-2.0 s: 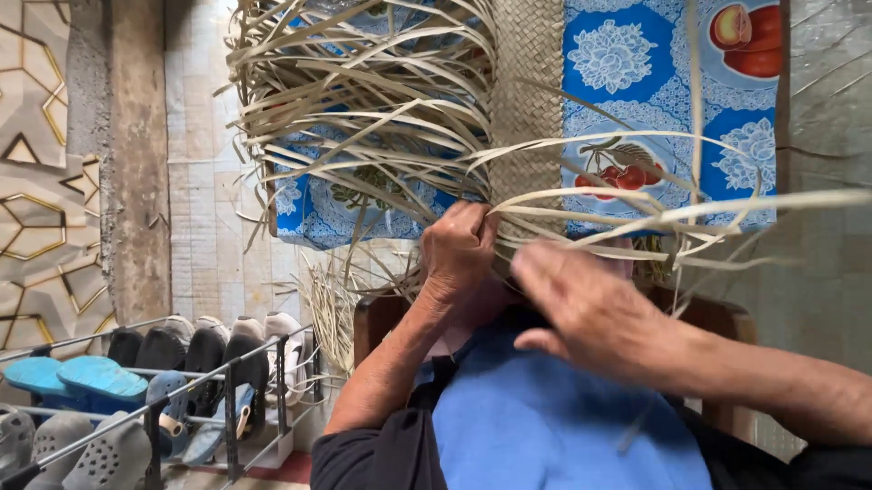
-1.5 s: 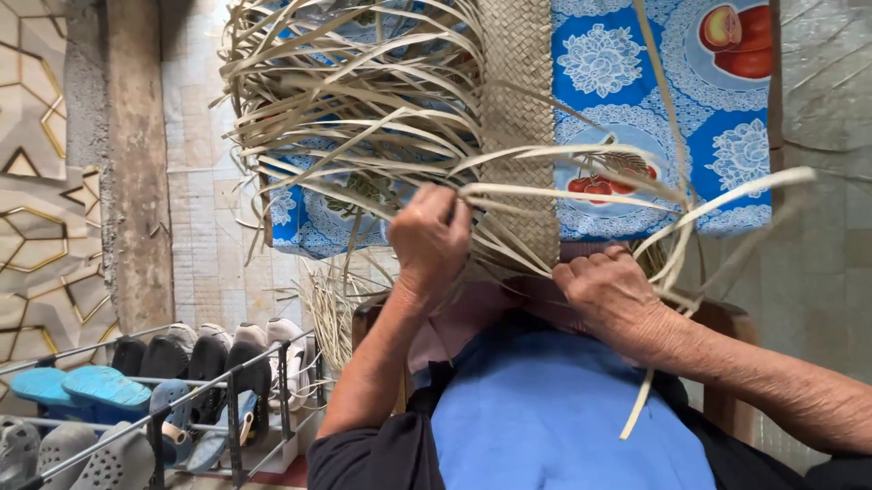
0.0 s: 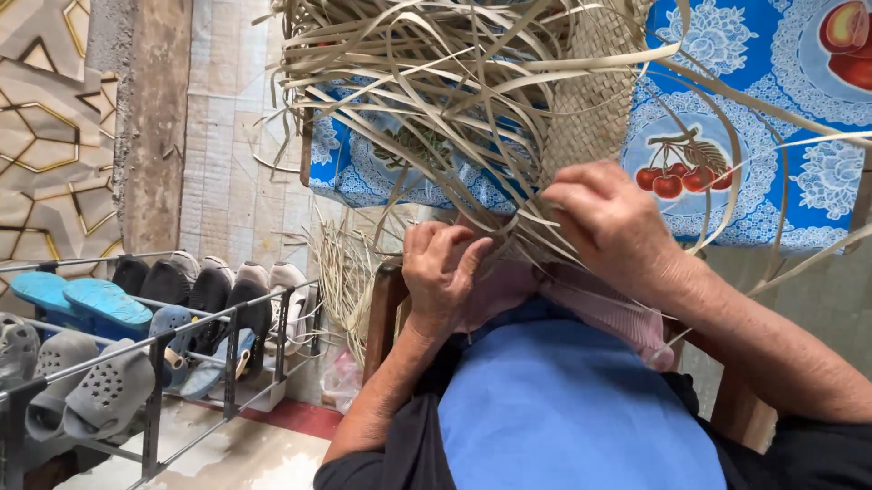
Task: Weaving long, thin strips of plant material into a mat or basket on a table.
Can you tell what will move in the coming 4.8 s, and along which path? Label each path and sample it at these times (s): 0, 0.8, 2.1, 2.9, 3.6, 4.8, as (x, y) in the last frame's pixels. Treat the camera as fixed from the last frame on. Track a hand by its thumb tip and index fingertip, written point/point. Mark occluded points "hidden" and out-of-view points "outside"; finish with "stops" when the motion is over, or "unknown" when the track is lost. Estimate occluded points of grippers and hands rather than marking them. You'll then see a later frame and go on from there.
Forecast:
woven straw mat with long loose strips: (583, 122) (590, 115) (589, 106) (582, 102) (578, 104) (578, 110)
left hand: (490, 244)/(468, 234) (429, 37)/(430, 61) (410, 49)/outside (510, 231)/(506, 228) (506, 220)/(506, 222) (518, 277)/(489, 288)
right hand: (553, 208)/(543, 195) (567, 230)/(576, 237) (575, 202)/(581, 210) (547, 223)/(546, 220) (505, 232)/(509, 224) (718, 159)/(752, 145)

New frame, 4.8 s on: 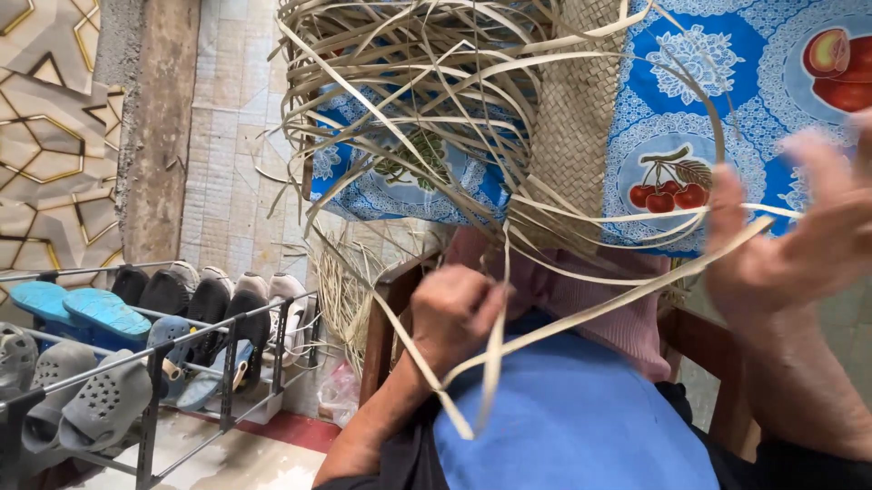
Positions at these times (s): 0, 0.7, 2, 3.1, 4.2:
woven straw mat with long loose strips: (570, 125) (568, 119) (564, 133) (566, 133) (555, 138)
left hand: (512, 287)/(484, 298) (469, 234)/(467, 232) (501, 246)/(498, 247) (501, 258)/(503, 247) (493, 254)/(493, 263)
right hand: (701, 174)/(732, 161) (668, 154)/(703, 123) (572, 196)/(570, 174) (510, 248)/(505, 252) (508, 283)/(506, 280)

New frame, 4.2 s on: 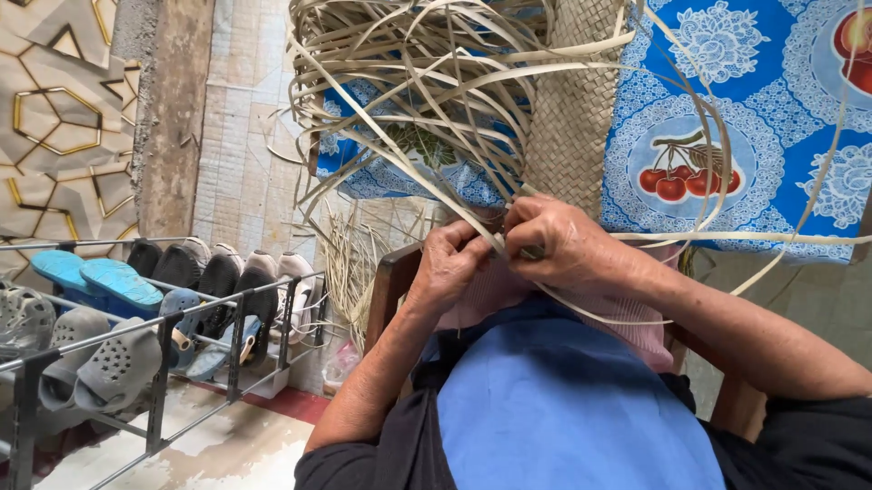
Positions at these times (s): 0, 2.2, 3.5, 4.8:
left hand: (498, 238)/(497, 247) (497, 228)/(469, 255) (500, 229)/(496, 239) (455, 218)/(444, 214)
right hand: (510, 267)/(509, 263) (480, 359)/(451, 346) unknown

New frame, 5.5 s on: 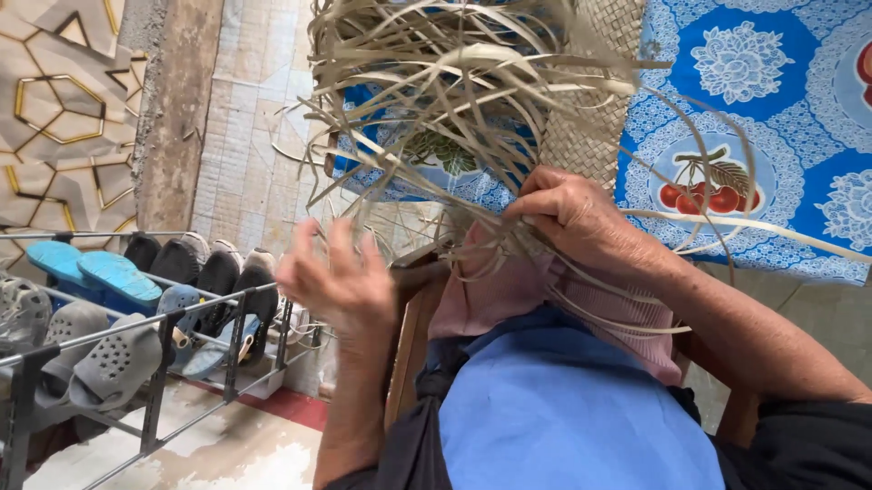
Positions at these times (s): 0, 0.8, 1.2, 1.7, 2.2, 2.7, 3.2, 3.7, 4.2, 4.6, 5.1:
left hand: (378, 231)/(353, 227) (508, 229)/(509, 225) (504, 229)/(509, 227) (503, 226)/(506, 220) (509, 240)/(514, 231) (512, 233)/(512, 230) (518, 222)/(516, 229) (524, 227)/(522, 228) (528, 231)/(531, 229) (520, 226)/(520, 225) (519, 222)/(514, 234)
right hand: (525, 215)/(510, 220) (546, 204)/(540, 176) (516, 220)/(507, 221) (502, 218)/(503, 213) (504, 213)/(501, 209) (501, 215)/(500, 208) (538, 252)/(544, 251) (545, 252)/(577, 255) (548, 248)/(566, 242) (551, 259)/(538, 265) (561, 192)/(545, 171)

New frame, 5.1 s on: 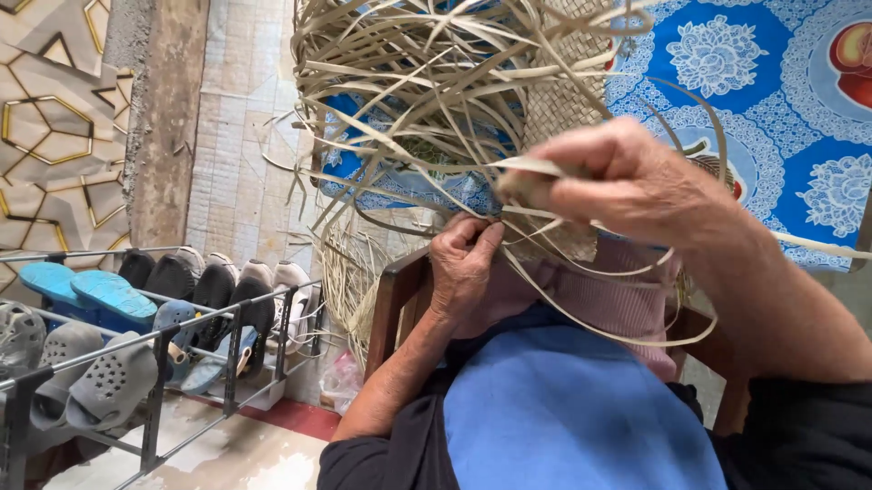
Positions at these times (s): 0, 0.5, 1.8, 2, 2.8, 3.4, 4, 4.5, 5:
woven straw mat with long loose strips: (561, 122) (563, 118) (567, 115) (564, 113) (572, 105) (569, 95) (578, 101) (566, 113) (557, 120)
left hand: (500, 224)/(496, 236) (502, 225)/(497, 226) (391, 338)/(386, 339) (232, 297)/(80, 337) (549, 260)/(559, 244) (572, 191)/(560, 167) (399, 198)/(399, 191) (520, 241)/(495, 226) (492, 224)/(489, 225)
right hand: (533, 193)/(517, 173) (513, 226)/(513, 221) (496, 224)/(485, 229) (506, 212)/(490, 213) (518, 202)/(502, 192) (515, 199)/(502, 186) (519, 201)/(502, 190) (527, 194)/(517, 182) (543, 213)/(540, 187)

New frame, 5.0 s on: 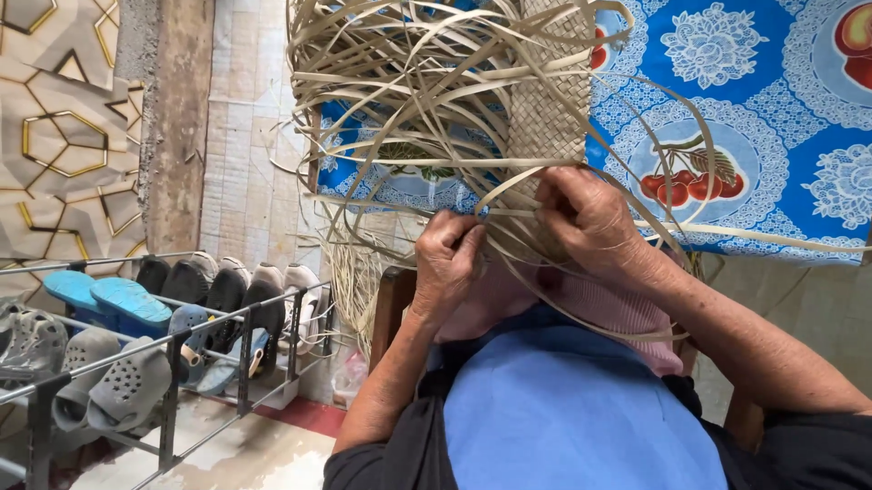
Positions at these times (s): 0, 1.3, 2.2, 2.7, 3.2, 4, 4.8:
woven straw mat with long loose strips: (548, 120) (545, 123) (546, 130) (545, 126) (559, 128) (564, 116) (533, 154)
left hand: (485, 227)/(483, 228) (484, 222)/(491, 221) (489, 223)/(492, 219) (495, 225)/(496, 232) (513, 224)/(489, 252) (460, 142)/(454, 145) (423, 259)/(423, 266)
right hand: (538, 214)/(533, 188) (491, 226)/(490, 229) (515, 254)/(513, 252) (507, 222)/(481, 206) (706, 263)/(705, 258) (562, 267)/(568, 257) (596, 445)/(589, 442)

